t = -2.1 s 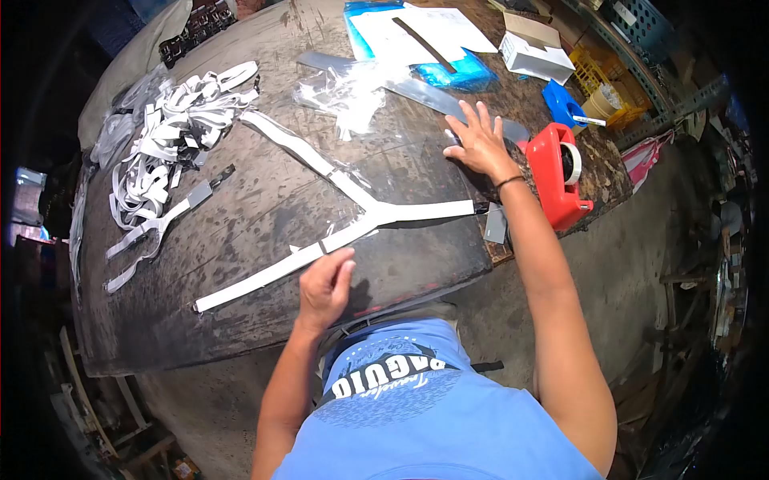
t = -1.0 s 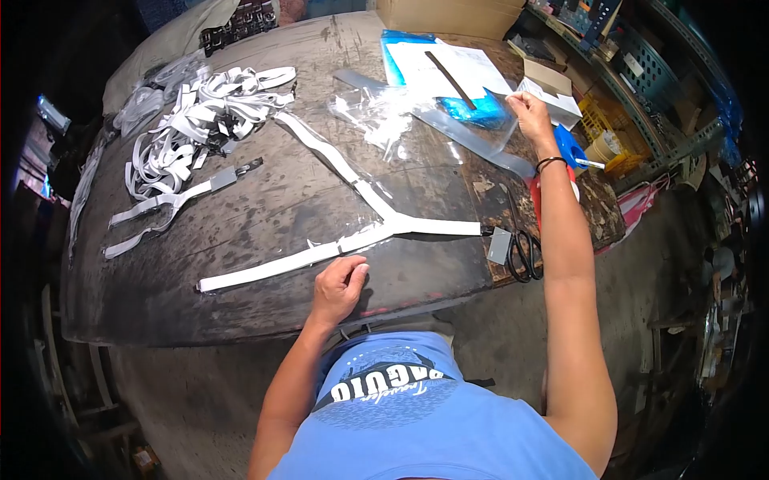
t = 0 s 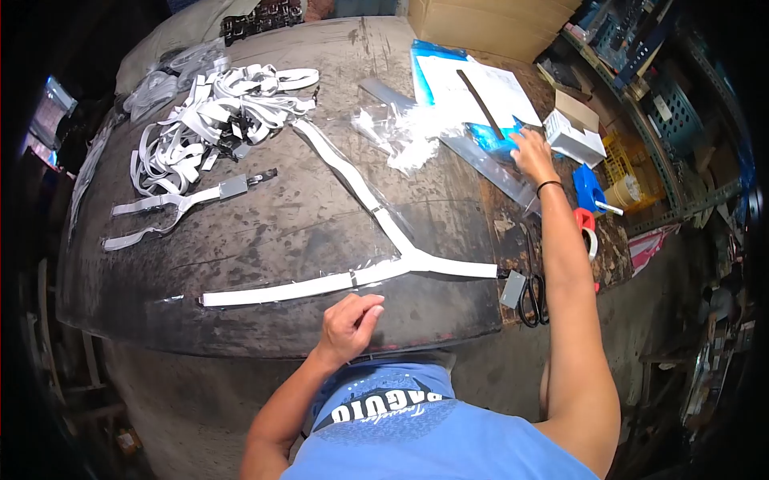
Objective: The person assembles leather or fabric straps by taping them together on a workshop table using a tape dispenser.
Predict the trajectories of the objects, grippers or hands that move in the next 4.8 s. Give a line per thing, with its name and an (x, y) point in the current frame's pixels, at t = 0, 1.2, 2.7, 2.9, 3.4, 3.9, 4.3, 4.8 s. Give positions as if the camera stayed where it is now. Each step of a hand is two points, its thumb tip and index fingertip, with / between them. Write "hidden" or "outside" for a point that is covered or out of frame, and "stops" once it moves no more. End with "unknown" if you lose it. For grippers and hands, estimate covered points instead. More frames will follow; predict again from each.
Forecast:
clear plastic sleeve: (511, 162) (482, 80) (434, 357) (430, 345) (429, 312) (430, 326) stops
red tape dispenser: (582, 240) (582, 240) (582, 240) (582, 240) (582, 240) (582, 240) (585, 260) (590, 253)
left hand: (379, 308)/(380, 297) (309, 230)/(303, 207) (278, 239)/(311, 224) (331, 289)/(380, 277) (419, 322)/(460, 318) (423, 312)/(441, 297) stops
right hand: (517, 149)/(513, 137) (496, 45)/(491, 61) (422, 320)/(419, 323) (430, 313)/(425, 315) (439, 332)/(438, 331) (539, 304)/(548, 301) (554, 295)/(568, 294) (575, 281)/(597, 282)

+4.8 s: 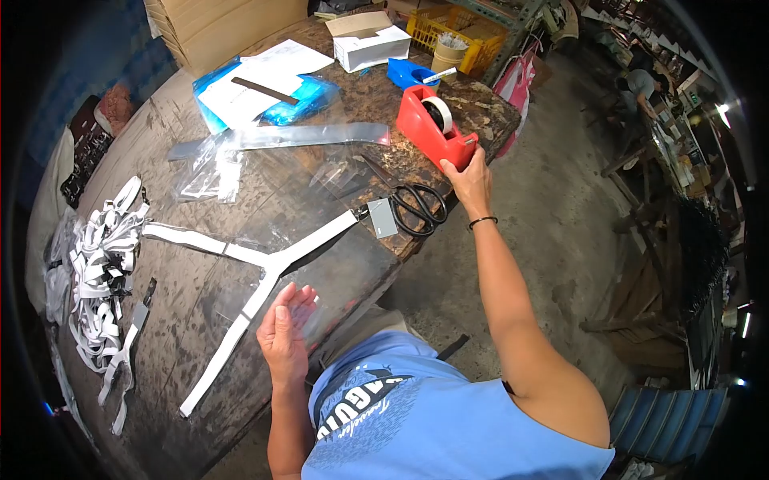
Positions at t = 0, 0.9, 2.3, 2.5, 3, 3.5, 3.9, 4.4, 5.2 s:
clear plastic sleeve: (305, 317) (305, 299) (306, 318) (297, 328) (313, 326) (306, 334) (302, 337) (299, 334) (328, 303)
left hand: (279, 306)/(292, 284) (269, 275)/(296, 252) (268, 351)/(268, 362) (269, 353)/(267, 361) (320, 356)/(281, 326) (273, 363)/(269, 370) (274, 359)/(270, 369) (326, 349)/(286, 317) (330, 327)/(310, 305)
right hand: (445, 162)/(471, 146) (304, 283)/(304, 266) (351, 311)/(344, 251) (343, 339)/(312, 287) (353, 325)/(318, 291) (345, 290)/(334, 274) (312, 377)/(279, 337) (357, 324)/(327, 280) (378, 279)/(379, 253)

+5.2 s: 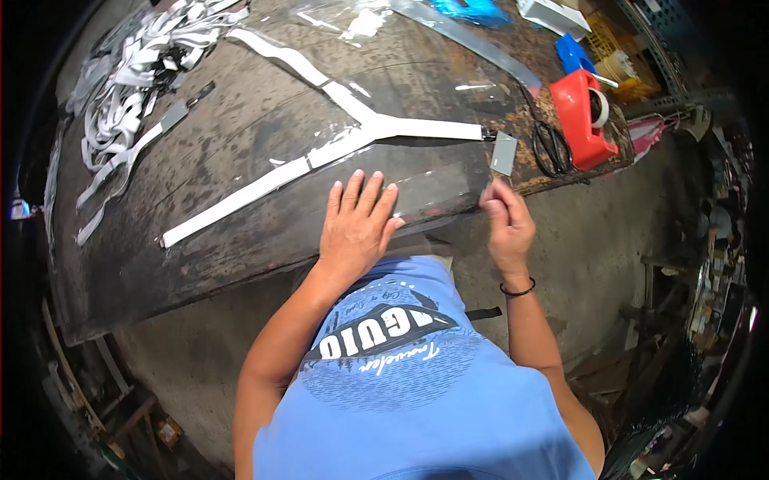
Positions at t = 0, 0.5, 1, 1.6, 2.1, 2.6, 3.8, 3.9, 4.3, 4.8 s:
clear plastic sleeve: (415, 198) (406, 214) (405, 210) (418, 184) (409, 196) (403, 209) (392, 211) (408, 226) (518, 228) (547, 233)
left hand: (400, 224)/(394, 189) (402, 238)/(410, 206) (408, 248)/(419, 208) (408, 162)/(411, 162) (384, 179)/(376, 174) (386, 192)/(369, 187) (383, 182)/(381, 193) (383, 197)/(377, 197) (485, 162)/(464, 152) (499, 160)/(496, 135)
right hand: (482, 205)/(492, 183) (448, 215)/(435, 222) (444, 202)/(440, 204) (431, 153)/(424, 153) (407, 171)/(415, 171) (396, 177)/(413, 180) (403, 184)/(407, 180) (409, 194)/(414, 184) (519, 213)/(530, 210) (561, 219)/(564, 217)

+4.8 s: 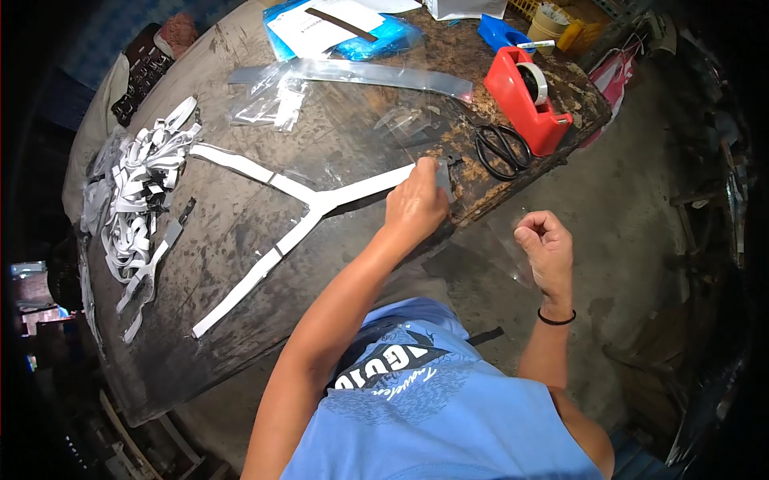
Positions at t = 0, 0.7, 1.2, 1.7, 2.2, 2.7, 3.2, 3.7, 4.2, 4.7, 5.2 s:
white Y-shaped suspenders with gray tag: (322, 202) (322, 203) (320, 201) (319, 202) (319, 202) (324, 202) (323, 202) (298, 207) (292, 217) stops
clear plastic sleeve: (505, 250) (503, 245) (512, 242) (512, 238) (518, 237) (528, 230) (518, 234) (492, 207) (455, 206) stops
left hand: (442, 189)/(429, 166) (393, 171)/(388, 157) (396, 219)/(401, 191) (391, 174)/(389, 169) (393, 193)/(391, 181) (406, 188)/(403, 168) (405, 183)/(396, 169) (340, 199)/(348, 180) (315, 226)/(325, 203) (310, 234)/(318, 211) (307, 233)/(318, 208)
right hand: (516, 229)/(520, 225) (515, 228)/(517, 228) (519, 230)/(522, 228) (520, 227)/(522, 227) (526, 223)/(527, 223) (542, 221)/(544, 222) (524, 215)/(529, 215) (490, 182)/(499, 178) (458, 192)/(473, 180) (449, 189)/(456, 186) (444, 191)/(454, 188)

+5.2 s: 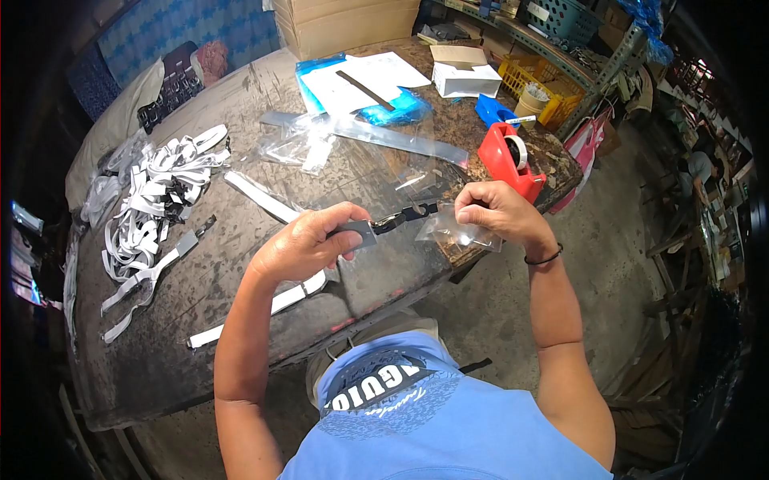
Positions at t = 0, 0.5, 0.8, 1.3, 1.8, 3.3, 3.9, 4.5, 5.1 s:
clear plastic sleeve: (460, 229) (464, 230) (444, 240) (428, 240) (429, 236) (422, 231) (421, 226) (420, 234) (416, 237)
left hand: (353, 241)/(362, 224) (362, 244)/(370, 227) (366, 250)/(376, 234) (369, 246)/(374, 234) (374, 235)/(377, 223) (378, 237)/(377, 229) (377, 237)/(377, 223) (384, 240)/(393, 213) (377, 244)/(367, 245)
right hand: (456, 218)/(462, 218) (456, 222)/(457, 222) (437, 232)/(435, 223) (415, 241)/(406, 227) (426, 230)/(410, 224) (413, 235)/(399, 222) (415, 223)/(406, 218) (401, 231)/(394, 216) (409, 239)/(403, 226)

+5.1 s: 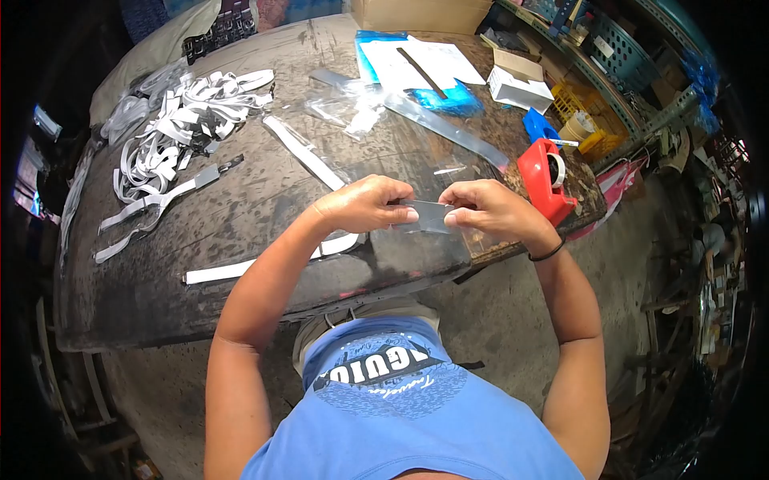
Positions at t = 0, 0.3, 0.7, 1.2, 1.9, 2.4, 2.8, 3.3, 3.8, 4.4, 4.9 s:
white Y-shaped suspenders with gray tag: (359, 212) (366, 215) (366, 215) (373, 223) stops
clear plastic sleeve: (454, 222) (454, 221) (450, 221) (460, 229) (431, 238) (419, 235) (423, 234) (430, 234) stops
left hand: (417, 218)/(404, 217) (427, 219)/(412, 218) (415, 218)/(406, 216) (400, 223)/(398, 220) (366, 242)/(359, 226) (366, 242)/(359, 226) (368, 241)/(360, 224) (376, 244)/(382, 215) (375, 239)/(377, 213) (343, 371)/(376, 364) (230, 350)/(245, 354)
right hand: (450, 221)/(444, 208) (446, 224)/(445, 209) (445, 218)/(446, 210) (442, 226)/(441, 222) (405, 228)/(407, 229) (386, 221)/(390, 216) (396, 218)/(404, 219) (436, 240)/(440, 204) (502, 239)/(512, 222) (445, 255)/(445, 250) (412, 238)/(411, 228)

